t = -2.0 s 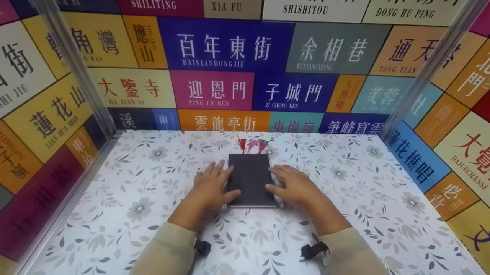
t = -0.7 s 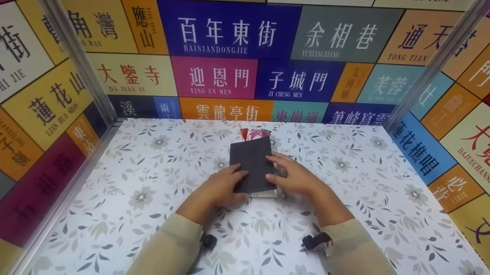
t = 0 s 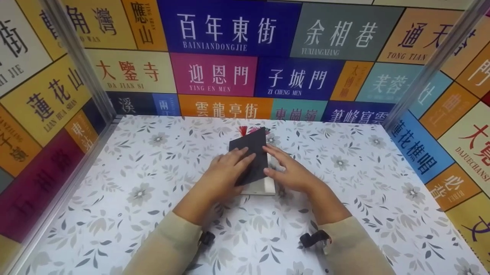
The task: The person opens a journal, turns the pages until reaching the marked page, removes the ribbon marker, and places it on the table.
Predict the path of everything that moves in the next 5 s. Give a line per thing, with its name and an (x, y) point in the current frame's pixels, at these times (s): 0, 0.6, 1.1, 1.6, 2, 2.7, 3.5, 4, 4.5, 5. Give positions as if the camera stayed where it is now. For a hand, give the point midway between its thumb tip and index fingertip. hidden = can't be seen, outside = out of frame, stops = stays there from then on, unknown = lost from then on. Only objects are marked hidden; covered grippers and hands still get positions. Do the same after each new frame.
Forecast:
black journal with white pages: (251, 165) (250, 166) (249, 167) (241, 166) (233, 164) (229, 165) stops
left hand: (254, 168) (249, 164) (246, 164) (231, 165) (217, 162) (214, 174) (219, 178) (222, 180) (223, 179) (227, 172)
right hand: (268, 154) (267, 167) (267, 179) stops

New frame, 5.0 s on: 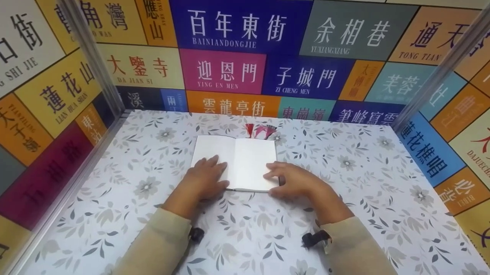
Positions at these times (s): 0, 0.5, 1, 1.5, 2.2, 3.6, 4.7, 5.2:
right hand: (272, 181) (273, 181) (276, 179) (274, 172) (269, 162) (263, 159) (267, 176) (268, 180)

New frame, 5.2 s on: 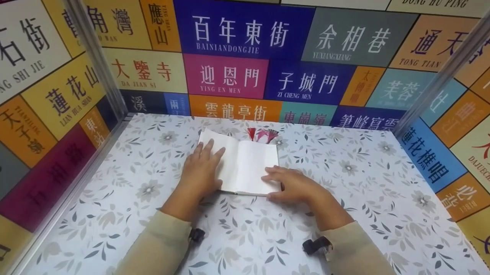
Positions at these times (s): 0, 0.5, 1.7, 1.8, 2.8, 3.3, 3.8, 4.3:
red bookmark with tassel: hidden hidden (259, 178) (259, 178) (259, 178) (259, 178) (259, 178) (256, 167)
left hand: (228, 161) (228, 163) (233, 163) (235, 163) (244, 164) (243, 160) (237, 153) (233, 161)
right hand: (270, 184) (272, 184) (273, 167) (272, 166) (264, 162) (264, 158) (263, 167) (259, 179)

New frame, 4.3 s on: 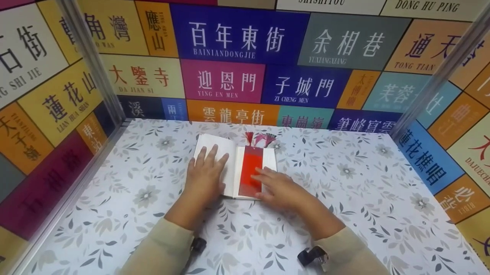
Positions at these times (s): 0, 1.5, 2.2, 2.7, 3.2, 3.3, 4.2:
red bookmark with tassel: (251, 172) (270, 171) (270, 170) (273, 170) (280, 164) (284, 160) (300, 161)
left hand: (230, 166) (227, 175) stops
right hand: (257, 183) (274, 190) (277, 172) (285, 168) (294, 160) (298, 157) (313, 158)

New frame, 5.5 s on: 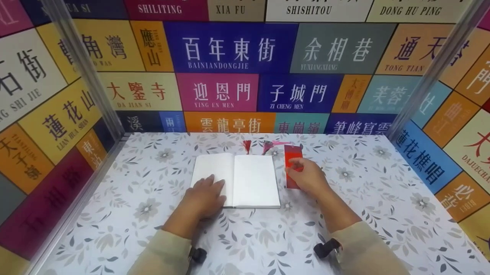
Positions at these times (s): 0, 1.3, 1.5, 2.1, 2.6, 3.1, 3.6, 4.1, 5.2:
right hand: (293, 162) (267, 184) (268, 189) (270, 197) (272, 198) (273, 191) (266, 177) (255, 169) (236, 164)

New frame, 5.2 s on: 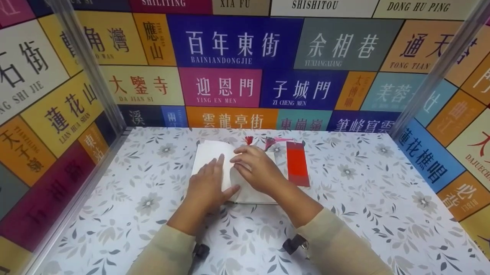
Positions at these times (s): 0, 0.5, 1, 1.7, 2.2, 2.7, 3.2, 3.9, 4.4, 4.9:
right hand: (238, 160) (249, 162) (262, 166) (268, 174) (269, 178) (270, 187) (270, 190) (275, 191) (274, 183) (271, 178)

